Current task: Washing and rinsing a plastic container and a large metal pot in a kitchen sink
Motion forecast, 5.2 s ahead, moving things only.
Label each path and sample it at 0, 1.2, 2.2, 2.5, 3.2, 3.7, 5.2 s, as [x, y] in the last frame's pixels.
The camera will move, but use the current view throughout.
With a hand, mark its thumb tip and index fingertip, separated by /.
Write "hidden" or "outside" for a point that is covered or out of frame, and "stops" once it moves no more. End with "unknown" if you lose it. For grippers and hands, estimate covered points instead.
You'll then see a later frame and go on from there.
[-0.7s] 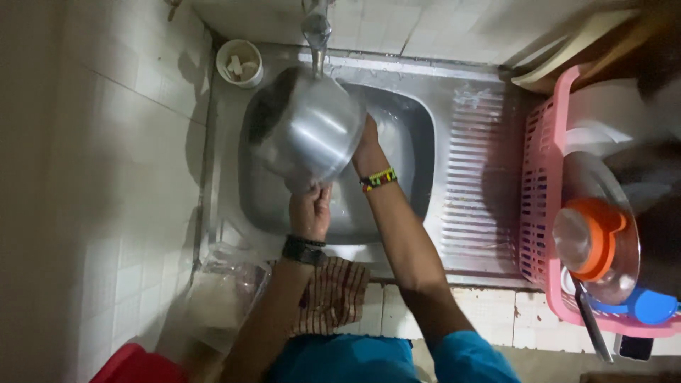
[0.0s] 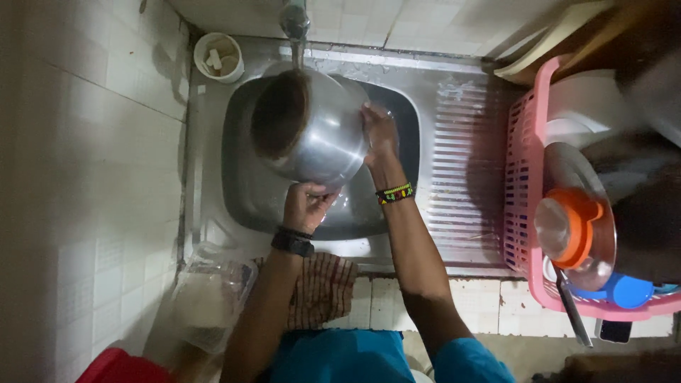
large metal pot with burnt base: [311, 128] [340, 106] [337, 136] [330, 117] [281, 106] [287, 114] [361, 126]
left hand: [324, 181]/[322, 171] [290, 110]/[299, 89] [334, 78]/[331, 72] [289, 85]/[284, 90] [278, 164]/[271, 157] [294, 174]/[285, 178] [291, 159]/[292, 133]
right hand: [365, 106]/[361, 108] [380, 149]/[379, 144] [398, 124]/[386, 123] [385, 129]/[363, 115] [341, 112]/[322, 118] [354, 102]/[336, 111] [465, 143]/[444, 123]

